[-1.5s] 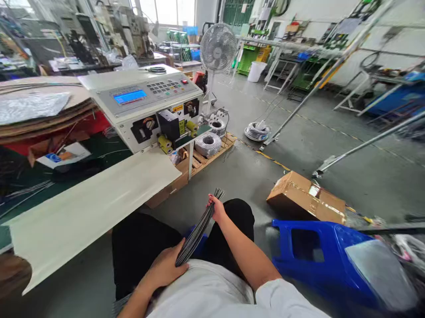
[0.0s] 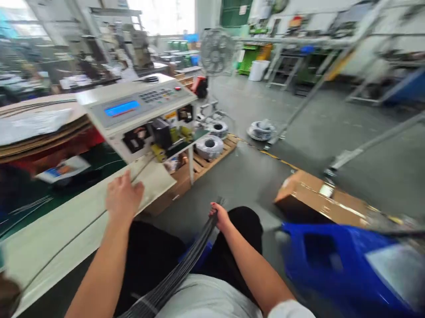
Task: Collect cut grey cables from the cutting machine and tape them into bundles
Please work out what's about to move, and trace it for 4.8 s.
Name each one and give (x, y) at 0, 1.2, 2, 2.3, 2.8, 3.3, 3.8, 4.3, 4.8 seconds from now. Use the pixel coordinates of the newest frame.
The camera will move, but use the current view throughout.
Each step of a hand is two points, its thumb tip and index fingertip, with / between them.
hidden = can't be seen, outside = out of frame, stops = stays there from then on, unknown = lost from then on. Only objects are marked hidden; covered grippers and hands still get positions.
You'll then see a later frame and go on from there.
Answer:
bundle of grey cables: (183, 268) (183, 266) (204, 253) (181, 274) (190, 258) (184, 266) (195, 255) (181, 268) (194, 255)
cut grey cable: (93, 222) (108, 208) (146, 260) (148, 267) hidden hidden hidden hidden hidden
cut grey cable: hidden hidden hidden (89, 224) (89, 224) (89, 224) (104, 219) (100, 233) (97, 276)
left hand: (144, 181)/(131, 169) (132, 189)/(132, 189) (205, 232)/(204, 232) (170, 257)/(172, 259) (160, 266)/(165, 260) (143, 187)/(138, 172) (142, 183)/(134, 174) (126, 205)/(125, 205) (187, 237)/(188, 234)
right hand: (214, 206)/(215, 205) (212, 205)/(212, 202) (216, 210)/(214, 207) (216, 210)/(217, 208) (213, 208)/(211, 204) (213, 209)/(212, 205) (213, 209)/(210, 204) (214, 208)/(210, 203) (209, 210)/(206, 206)

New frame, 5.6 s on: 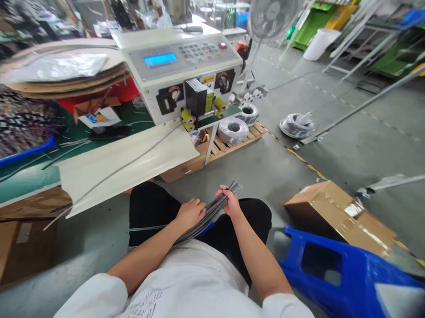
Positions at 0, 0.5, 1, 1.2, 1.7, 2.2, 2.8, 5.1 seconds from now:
bundle of grey cables: (201, 223) (187, 231) (187, 231) (185, 231) (185, 229) (202, 224) (191, 226) (194, 222)
cut grey cable: (113, 174) (113, 174) (123, 182) (121, 185) (118, 179) (121, 209) (162, 216) hidden
cut grey cable: hidden hidden hidden hidden hidden hidden (135, 149) (166, 203)
left hand: (205, 210)/(206, 207) (166, 155)/(163, 139) (160, 154)/(154, 141) (160, 155)/(152, 142) (156, 155)/(155, 157) (209, 202)/(207, 205) (186, 212)/(186, 212) (184, 207)/(182, 206)

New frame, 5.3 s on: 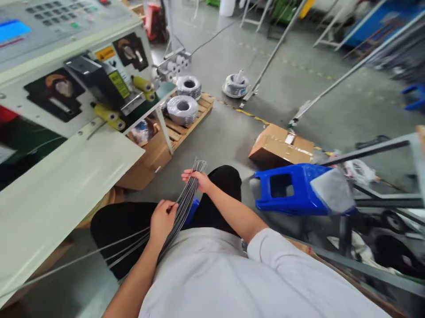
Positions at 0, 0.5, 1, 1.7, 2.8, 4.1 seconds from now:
bundle of grey cables: (181, 212) (180, 213) (172, 226) (166, 235) (172, 222) (172, 222)
cut grey cable: (97, 130) (97, 130) (97, 130) (97, 130) (120, 228) hidden
left hand: (174, 205)/(175, 208) (176, 205)/(175, 209) (130, 195)/(131, 187) (104, 179)/(77, 166) (125, 218)/(126, 208) (160, 220)/(161, 218)

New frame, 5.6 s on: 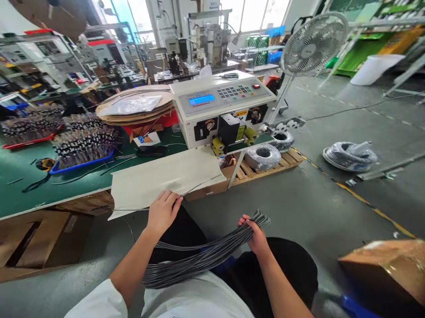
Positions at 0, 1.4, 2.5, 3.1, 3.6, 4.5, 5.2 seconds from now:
bundle of grey cables: (206, 255) (213, 254) (219, 253) (217, 251) (224, 251) (203, 259) (202, 259)
cut grey cable: hidden (144, 192) (168, 188) (151, 228) hidden hidden hidden
cut grey cable: hidden hidden hidden hidden (190, 160) (190, 160) (156, 189)
left hand: (181, 201)/(180, 201) (217, 223)/(221, 223) (195, 192)/(189, 173) (213, 239)/(213, 239) (216, 244)/(216, 246) (199, 193)/(200, 184) (189, 184)/(182, 170)

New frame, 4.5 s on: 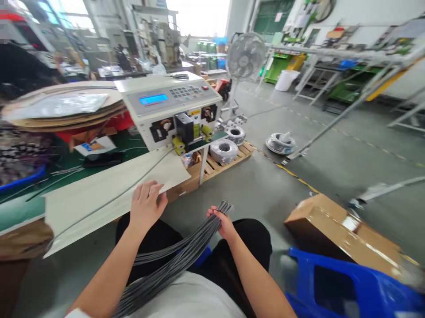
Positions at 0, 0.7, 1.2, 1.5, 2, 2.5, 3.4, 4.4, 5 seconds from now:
bundle of grey cables: (178, 261) (176, 261) (179, 256) (185, 251) (194, 247) (182, 256) (181, 253) (180, 254) (193, 243)
cut grey cable: (113, 199) (111, 203) (119, 212) (116, 247) (109, 242) hidden hidden hidden hidden
cut grey cable: hidden hidden hidden hidden hidden (120, 201) (109, 202) (124, 239) (168, 249)
left hand: (162, 196)/(163, 186) (151, 189)/(142, 175) (139, 206)/(136, 205) (175, 240)/(178, 232) (184, 247)/(187, 244) (178, 235)/(182, 229) (151, 185)/(141, 169) (158, 236)/(164, 220) (182, 240)/(188, 240)

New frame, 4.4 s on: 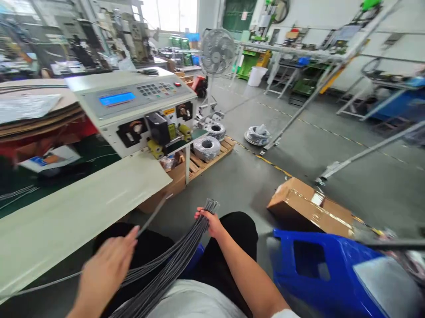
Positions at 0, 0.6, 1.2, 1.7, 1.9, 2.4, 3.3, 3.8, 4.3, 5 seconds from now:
bundle of grey cables: (169, 263) (182, 249) (188, 245) (184, 252) (184, 247) (182, 253) (176, 259) (186, 251) (192, 245) (185, 250)
cut grey cable: (100, 263) (156, 261) hidden hidden hidden hidden hidden hidden hidden hidden
cut grey cable: hidden hidden (95, 215) (95, 215) (95, 215) (95, 215) (60, 245) (88, 288) hidden hidden
left hand: (140, 252)/(146, 232) (170, 248)/(177, 246) (175, 252)/(179, 251) (177, 255)/(181, 249) (176, 255)/(180, 247) (172, 255)/(174, 256) (130, 208)/(129, 200) (185, 228)/(186, 232) (196, 223)/(197, 227) (196, 222)/(196, 222)

